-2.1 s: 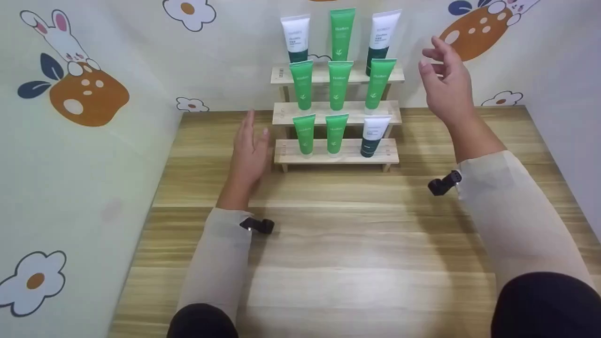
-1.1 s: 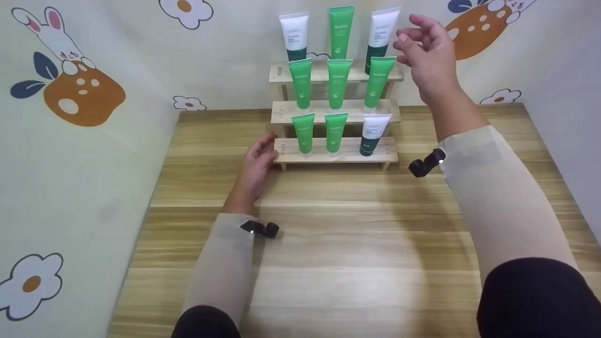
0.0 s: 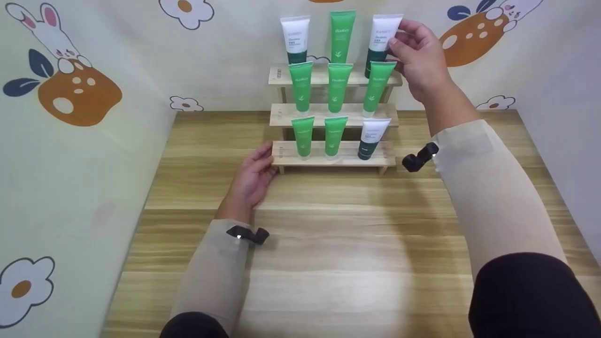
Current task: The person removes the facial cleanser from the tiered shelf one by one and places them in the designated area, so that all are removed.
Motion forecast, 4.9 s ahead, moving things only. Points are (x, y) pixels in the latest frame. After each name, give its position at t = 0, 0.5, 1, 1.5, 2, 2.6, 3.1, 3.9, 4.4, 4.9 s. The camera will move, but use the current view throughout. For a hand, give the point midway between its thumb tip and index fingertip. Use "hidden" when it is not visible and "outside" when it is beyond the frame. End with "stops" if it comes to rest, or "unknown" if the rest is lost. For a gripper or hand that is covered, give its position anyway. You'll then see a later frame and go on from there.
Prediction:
white and dark green cleanser tube: (380, 44) (402, 47) (428, 65) (423, 94) (420, 113) (418, 121) (417, 128) stops
right hand: (387, 36) (410, 37) (437, 52) (429, 83) (426, 102) (422, 107) (420, 114) (422, 115) (428, 107) (422, 81)

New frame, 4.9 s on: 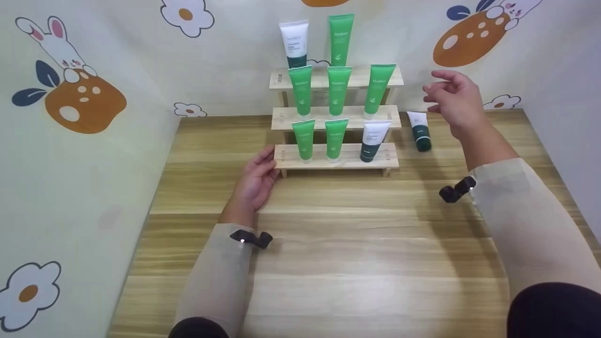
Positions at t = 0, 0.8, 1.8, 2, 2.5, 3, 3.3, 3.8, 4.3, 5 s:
green cleanser tube with white cap: (340, 43) (340, 43) (340, 43) (341, 44) (356, 43) (393, 42) (410, 45) (437, 66) (449, 92) (448, 117)
right hand: (423, 82) (391, 33) (348, 26) (347, 26) (365, 24) (405, 20) (426, 20) (453, 40) (462, 68) (456, 95)

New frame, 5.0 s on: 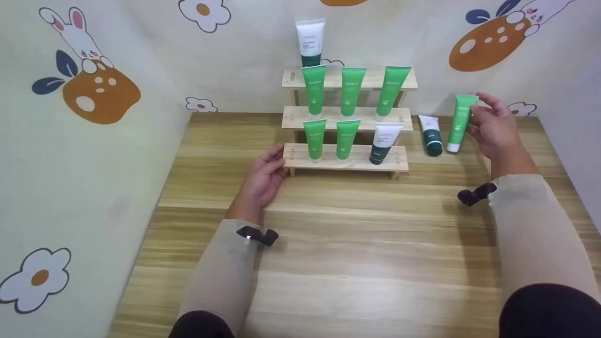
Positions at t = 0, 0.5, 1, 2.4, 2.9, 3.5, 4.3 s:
green cleanser tube with white cap: (460, 122) (457, 126) (458, 132) (453, 137) stops
right hand: (470, 101) (465, 104) (465, 110) (464, 114) (465, 92) (447, 58) (399, 20)

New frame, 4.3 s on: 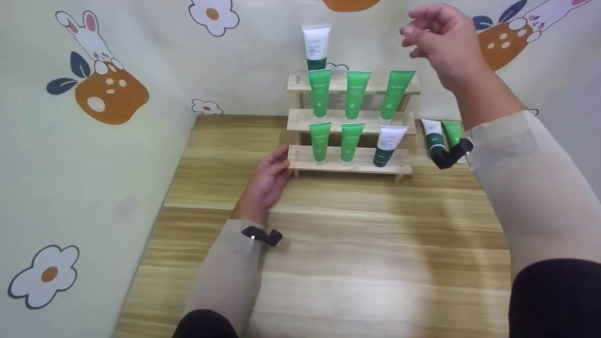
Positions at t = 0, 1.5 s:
right hand: (404, 25) (324, 36)

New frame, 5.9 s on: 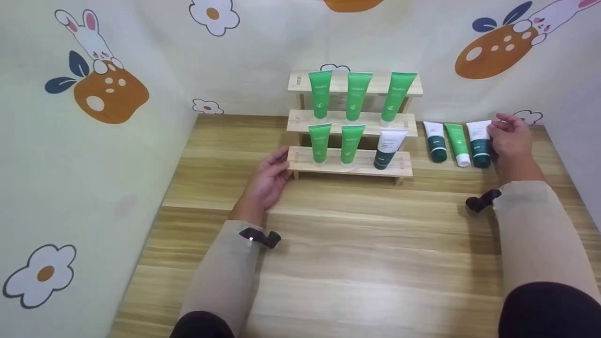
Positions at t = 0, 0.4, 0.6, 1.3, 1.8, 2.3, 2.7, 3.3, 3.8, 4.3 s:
right hand: (489, 121) (486, 121) (486, 122) (488, 114) (459, 101) (435, 96) (419, 89) (406, 84) (403, 85) (416, 83)

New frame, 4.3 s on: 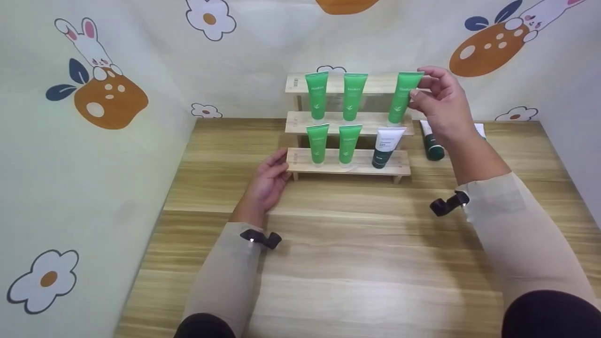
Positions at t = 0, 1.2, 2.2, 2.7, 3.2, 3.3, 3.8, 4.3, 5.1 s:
green cleanser tube with white cap: (403, 98) (480, 121) (507, 136) (504, 137) (499, 142) stops
right hand: (411, 82) (492, 100) (517, 115) (514, 120) (512, 123) (513, 124) (513, 121) (502, 106) (437, 97)

